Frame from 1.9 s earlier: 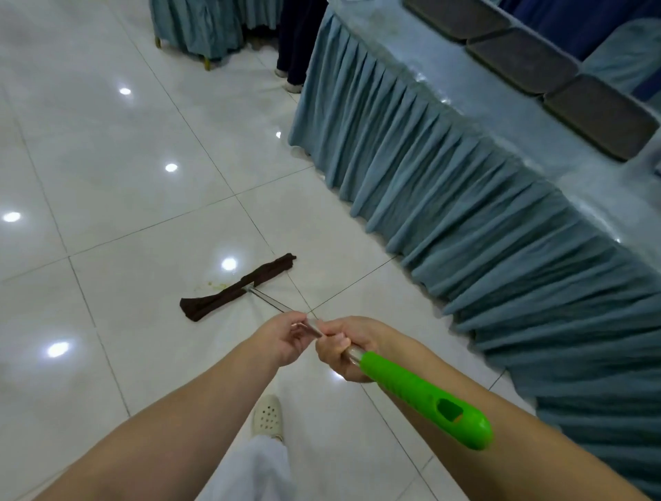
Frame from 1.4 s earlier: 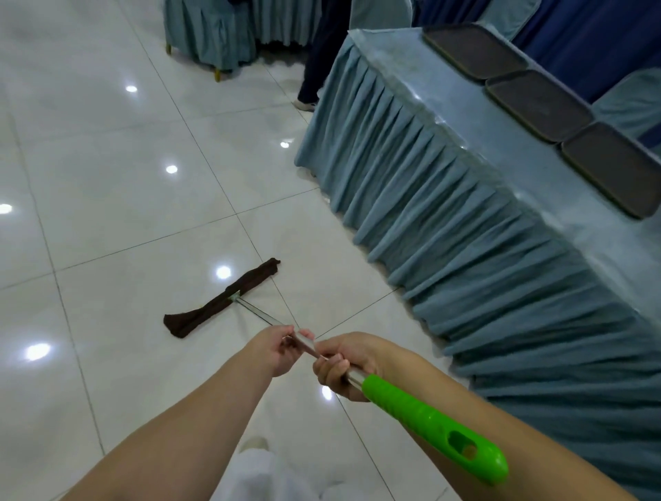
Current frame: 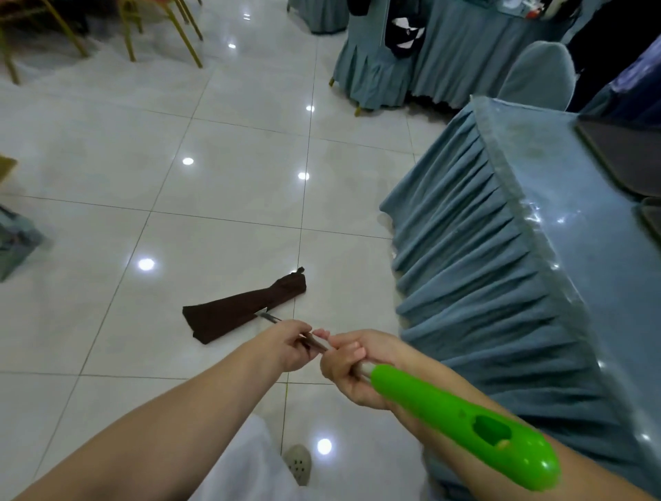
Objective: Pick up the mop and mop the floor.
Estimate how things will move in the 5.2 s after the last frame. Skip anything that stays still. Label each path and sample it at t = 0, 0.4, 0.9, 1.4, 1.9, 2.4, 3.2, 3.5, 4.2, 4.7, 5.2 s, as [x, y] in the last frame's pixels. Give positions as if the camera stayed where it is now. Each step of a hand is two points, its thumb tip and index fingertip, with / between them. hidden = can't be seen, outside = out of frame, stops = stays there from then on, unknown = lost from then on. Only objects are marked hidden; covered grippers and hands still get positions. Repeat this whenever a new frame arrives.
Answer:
mop with green grip and brown cloth: [302, 334] [258, 290] [164, 200] [150, 189] [231, 216] [357, 240] [331, 257] [266, 250] [127, 172] [96, 119] [42, 122]
left hand: [311, 332]/[317, 334] [270, 291]/[275, 288] [190, 217]/[193, 214] [165, 208]/[168, 204] [236, 233]/[242, 232] [355, 252]/[361, 251] [331, 263]/[339, 262] [271, 260]/[277, 257] [144, 188]/[147, 185] [115, 135]/[117, 127] [51, 120]/[54, 113]

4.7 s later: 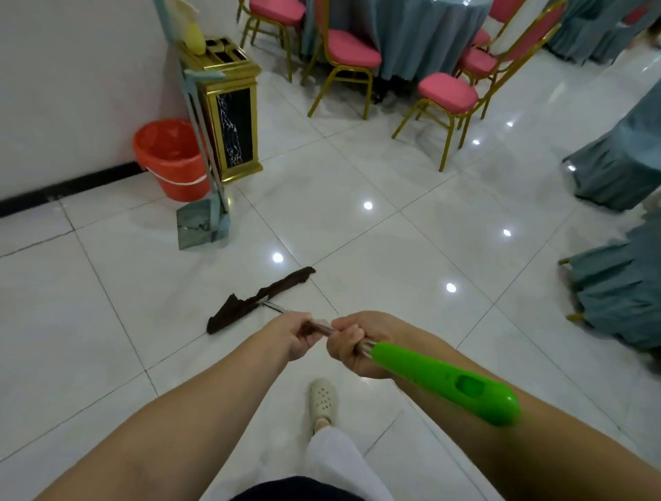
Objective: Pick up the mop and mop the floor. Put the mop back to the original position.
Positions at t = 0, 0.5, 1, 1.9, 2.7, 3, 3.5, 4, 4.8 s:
mop with green grip and brown cloth: [302, 320] [266, 261] [177, 238] outside outside outside outside outside outside
left hand: [308, 317]/[315, 322] [275, 258]/[282, 257] [190, 244]/[194, 241] outside outside outside outside outside outside

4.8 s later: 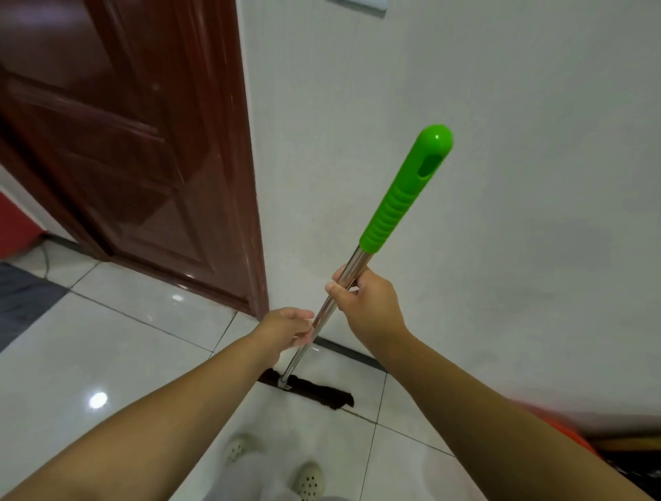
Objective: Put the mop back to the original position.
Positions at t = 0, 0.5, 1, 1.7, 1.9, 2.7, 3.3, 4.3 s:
mop with green grip and brown cloth: [330, 305] [343, 233] [340, 220] [336, 215] [335, 221] [339, 285] stops
left hand: [311, 325]/[313, 318] [329, 264]/[333, 249] [327, 238]/[330, 237] [325, 214]/[327, 220] [327, 214]/[326, 217] [373, 291]/[386, 280] outside outside
right hand: [329, 280]/[331, 276] [333, 185]/[341, 186] [326, 173]/[333, 175] [338, 178]/[342, 181] [338, 179]/[342, 182] [398, 302]/[390, 296] outside outside

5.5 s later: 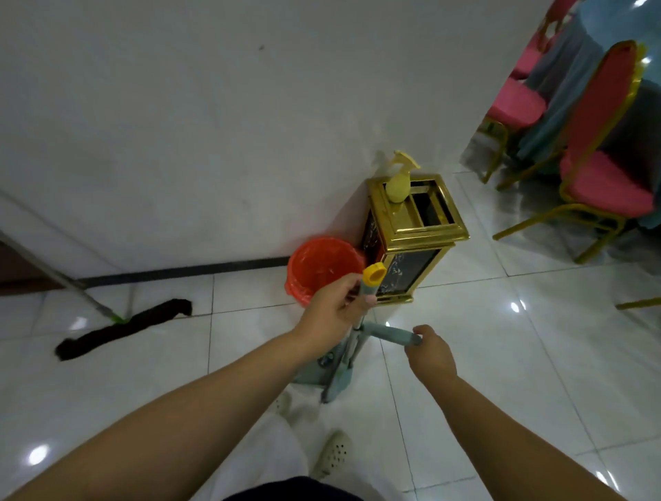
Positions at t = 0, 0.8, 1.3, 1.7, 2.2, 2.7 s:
teal broom and dustpan set: [347, 351] [297, 333] [256, 300] [254, 271] [260, 256] [261, 250]
left hand: [376, 292]/[381, 290] [219, 235]/[230, 227] [149, 188]/[154, 174] [166, 152]/[173, 145] [197, 128]/[201, 122] [203, 129]/[198, 109]
right hand: [411, 341]/[414, 328] [300, 295]/[301, 286] [235, 251]/[237, 246] [243, 214]/[246, 211] [262, 190]/[256, 188] [273, 191]/[272, 183]

